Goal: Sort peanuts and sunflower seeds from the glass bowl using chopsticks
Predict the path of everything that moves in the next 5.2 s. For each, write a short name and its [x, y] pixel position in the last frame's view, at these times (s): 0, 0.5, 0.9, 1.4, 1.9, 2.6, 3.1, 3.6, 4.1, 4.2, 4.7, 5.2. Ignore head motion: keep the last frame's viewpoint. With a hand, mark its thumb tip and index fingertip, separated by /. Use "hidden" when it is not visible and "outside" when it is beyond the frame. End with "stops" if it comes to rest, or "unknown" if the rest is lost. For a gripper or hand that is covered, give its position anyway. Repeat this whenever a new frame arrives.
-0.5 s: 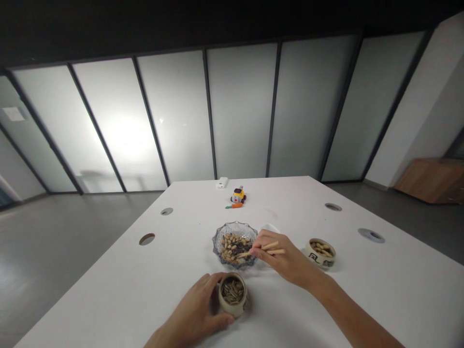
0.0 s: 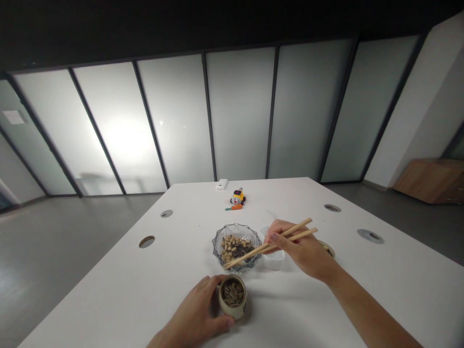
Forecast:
pair of wooden chopsticks: [270, 245] [266, 245] [266, 245] [267, 244] [266, 255] [264, 245] [266, 260] [262, 243] [263, 244] [261, 245] [261, 245] [266, 258]
right hand: [264, 234]/[264, 246] [256, 236]/[259, 249] [254, 238]/[258, 251] [257, 234]/[262, 251] [263, 236]/[264, 250] [256, 233]/[259, 251] [263, 239]/[265, 254] [256, 235]/[254, 245] [254, 237]/[254, 249] [254, 238]/[253, 250] [255, 237]/[254, 251] [266, 237]/[266, 252]

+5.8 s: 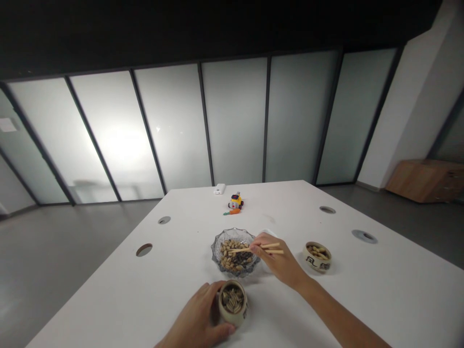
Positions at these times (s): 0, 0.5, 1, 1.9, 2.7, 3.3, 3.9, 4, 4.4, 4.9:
pair of wooden chopsticks: [256, 249] [256, 251] [262, 258] [252, 256] [248, 265] [254, 256] [266, 249] stops
right hand: [250, 244]/[249, 254] [250, 245]/[249, 256] [264, 238]/[264, 253] [245, 247]/[246, 261] [241, 265]/[240, 274] [249, 249]/[248, 261] [263, 231]/[264, 247] [266, 227]/[265, 242] [258, 235]/[262, 250] [257, 238]/[260, 251]

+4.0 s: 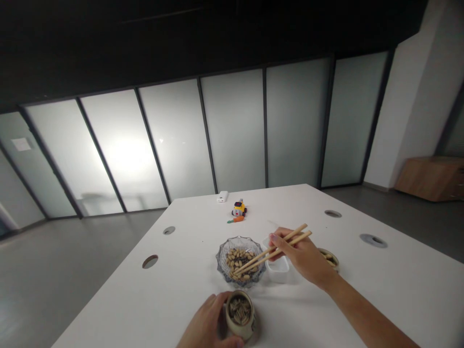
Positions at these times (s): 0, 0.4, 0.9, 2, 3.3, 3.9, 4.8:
pair of wooden chopsticks: [272, 252] [270, 255] [272, 255] [272, 256] [269, 251] [268, 263] [268, 254]
right hand: [268, 234]/[269, 250] [262, 243]/[267, 258] [261, 246]/[265, 259] [268, 240]/[269, 253] [260, 243]/[262, 256] [269, 244]/[270, 260] [257, 248]/[259, 261]

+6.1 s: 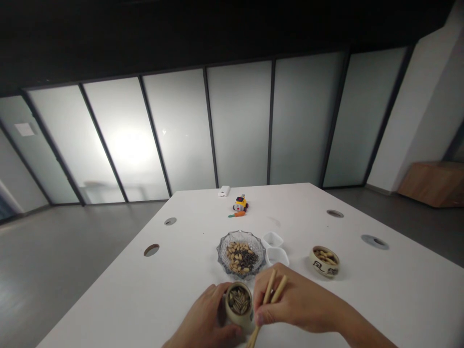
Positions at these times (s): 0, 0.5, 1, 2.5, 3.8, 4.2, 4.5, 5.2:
pair of wooden chopsticks: [265, 312] [266, 312] [274, 254] [272, 267] [258, 254] [260, 253] [269, 242] [260, 251]
right hand: [254, 327]/[255, 325] [257, 323]/[259, 320] [265, 244]/[267, 259] [272, 249]/[274, 260] [251, 252]/[248, 258] [254, 249]/[251, 257] [265, 236]/[262, 244] [256, 247]/[252, 254]

